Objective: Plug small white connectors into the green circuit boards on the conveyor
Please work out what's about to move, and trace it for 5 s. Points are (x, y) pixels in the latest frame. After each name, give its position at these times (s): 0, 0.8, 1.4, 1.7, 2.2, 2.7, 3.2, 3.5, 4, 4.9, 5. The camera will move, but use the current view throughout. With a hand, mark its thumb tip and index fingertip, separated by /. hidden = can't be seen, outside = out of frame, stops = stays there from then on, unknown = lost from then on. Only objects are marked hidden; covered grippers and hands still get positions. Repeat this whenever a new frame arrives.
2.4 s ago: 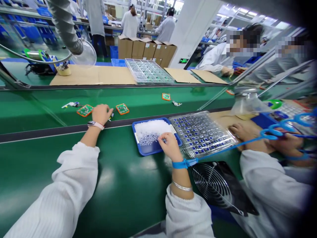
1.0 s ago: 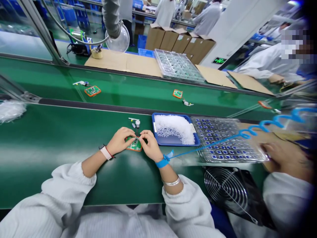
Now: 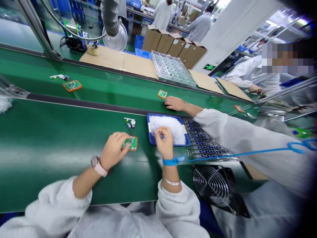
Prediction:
green circuit board in orange housing: (130, 143) (132, 141) (137, 134) (136, 136) (137, 137) (135, 136) (140, 135) (142, 134) (148, 130) stops
left hand: (131, 146)/(134, 142) (123, 146)/(126, 133) (134, 138)/(132, 125) (131, 138)/(129, 125) (132, 139)/(132, 128) (131, 129)/(133, 130) (133, 131)/(132, 132) (133, 130)/(133, 133) (133, 131)/(134, 129) stops
right hand: (156, 131)/(155, 134) (168, 133)/(166, 135) (171, 129)/(170, 134) (170, 132)/(167, 132) (171, 133)/(168, 135) (135, 128)/(134, 131) (136, 131)/(135, 134) (136, 131)/(135, 134) (141, 129)/(139, 132) (178, 127)/(175, 126) (179, 128)/(176, 126)

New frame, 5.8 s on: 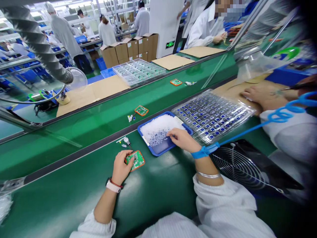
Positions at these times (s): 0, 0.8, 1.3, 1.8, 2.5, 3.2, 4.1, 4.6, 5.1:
green circuit board in orange housing: (135, 160) (132, 159) (86, 128) outside stops
green circuit board in orange housing: (142, 110) (142, 110) (142, 110) (142, 110) (116, 122) (126, 146) (130, 167) (134, 166) (134, 165)
left hand: (133, 157)/(133, 153) (137, 166)/(131, 153) (91, 129)/(80, 126) (126, 123)/(121, 127) (110, 127)/(107, 133) (118, 148)/(115, 149) (133, 169)/(134, 157) (131, 158)/(132, 159) (131, 156)/(132, 159)
right hand: (172, 137)/(167, 137) (169, 139)/(165, 140) (168, 139)/(165, 140) (170, 135)/(170, 138) (167, 138)/(166, 140) (169, 137)/(168, 140) (134, 160)/(134, 163) (134, 156)/(134, 159) (136, 155)/(136, 158)

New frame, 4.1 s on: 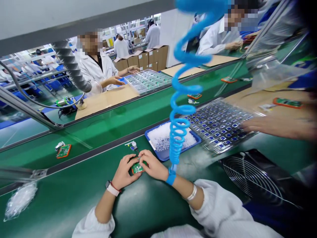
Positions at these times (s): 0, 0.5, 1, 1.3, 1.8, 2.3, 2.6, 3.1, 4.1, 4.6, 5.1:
green circuit board in orange housing: (137, 168) (140, 169) (140, 167) (142, 167) (142, 162) (138, 165) (136, 167) (133, 164) (135, 165) (113, 125) (108, 131)
left hand: (140, 172)/(141, 160) (138, 161)/(139, 162) (138, 159)/(139, 162) (138, 160)/(138, 160) (138, 160)/(139, 160) (139, 160)/(139, 159) (139, 160)/(140, 161) (139, 161)/(140, 162) (140, 164)/(139, 160) (113, 130)/(110, 127) (120, 132)/(116, 128)
right hand: (141, 163)/(140, 165) (141, 160)/(141, 162) (143, 159)/(142, 162) (143, 157)/(144, 160) (175, 144)/(174, 147) (158, 147)/(158, 150) (142, 157)/(142, 160) (142, 160)/(142, 162) (142, 159)/(143, 163) (161, 141)/(160, 143) (165, 139)/(165, 140)

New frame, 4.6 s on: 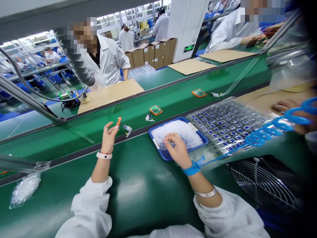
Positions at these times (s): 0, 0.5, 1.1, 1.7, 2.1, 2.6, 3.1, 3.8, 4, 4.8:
green circuit board in orange housing: (119, 122) (112, 127) (49, 154) stops
green circuit board in orange housing: (156, 110) (156, 110) (156, 110) (124, 116) (125, 120) (140, 149) (137, 174) (137, 173) (136, 175) (144, 167)
left hand: (116, 126)/(113, 123) (123, 128)/(119, 124) (137, 123)/(138, 122) (134, 123)/(126, 120) (128, 125)/(121, 121) (142, 155)/(139, 143) (144, 163)/(144, 156) (143, 159)/(144, 162) (142, 158)/(143, 161) (147, 170)/(144, 157)
right hand: (166, 140)/(165, 142) (171, 138)/(170, 139) (165, 142)/(166, 145) (173, 139)/(174, 141) (183, 139)/(183, 141) (180, 145)/(180, 148) (171, 143)/(170, 146) (146, 158)/(146, 161) (146, 157)/(145, 160) (168, 143)/(167, 147)

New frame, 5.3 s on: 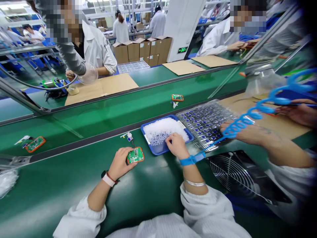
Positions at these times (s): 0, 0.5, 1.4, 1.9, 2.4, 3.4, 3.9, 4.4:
green circuit board in orange housing: (135, 155) (132, 159) (132, 159) (133, 158) (132, 159) (124, 131) (104, 116) (79, 131)
green circuit board in orange housing: (177, 98) (177, 98) (177, 98) (177, 98) (177, 98) (177, 98) (177, 98) (136, 109)
left hand: (137, 163)/(134, 151) (134, 150)/(135, 151) (134, 151)/(135, 153) (134, 152)/(135, 154) (134, 151)/(135, 153) (120, 135)/(118, 129) (105, 117)/(100, 113) (143, 112)/(134, 107)
right hand: (168, 140)/(168, 143) (137, 150)/(136, 153) (137, 149)/(136, 152) (137, 151)/(138, 154) (137, 151)/(137, 153) (177, 130)/(177, 130) (175, 129)/(174, 129) (176, 129)/(173, 130)

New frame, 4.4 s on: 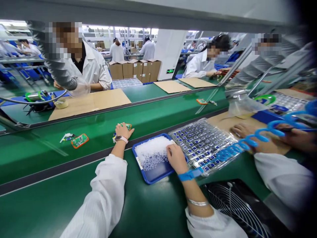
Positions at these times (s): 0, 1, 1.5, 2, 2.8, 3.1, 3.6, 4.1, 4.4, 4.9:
green circuit board in orange housing: (126, 128) (119, 183) (110, 195) (113, 201) (109, 210) (109, 210) (99, 219) (105, 211) (107, 207) (99, 222)
left hand: (135, 128)/(126, 123) (122, 187)/(125, 183) (120, 190)/(114, 171) (119, 196)/(119, 178) (119, 203)/(120, 183) (119, 203)/(121, 182) (121, 183)/(122, 184) (120, 183)/(121, 186) (119, 185)/(120, 182) (136, 217)/(129, 229)
right hand: (169, 148)/(167, 150) (162, 163)/(160, 164) (168, 161)/(164, 162) (165, 162)/(166, 164) (164, 163)/(165, 166) (165, 165)/(166, 169) (122, 183)/(122, 186) (124, 183)/(124, 187) (147, 168)/(147, 171) (163, 164)/(164, 166)

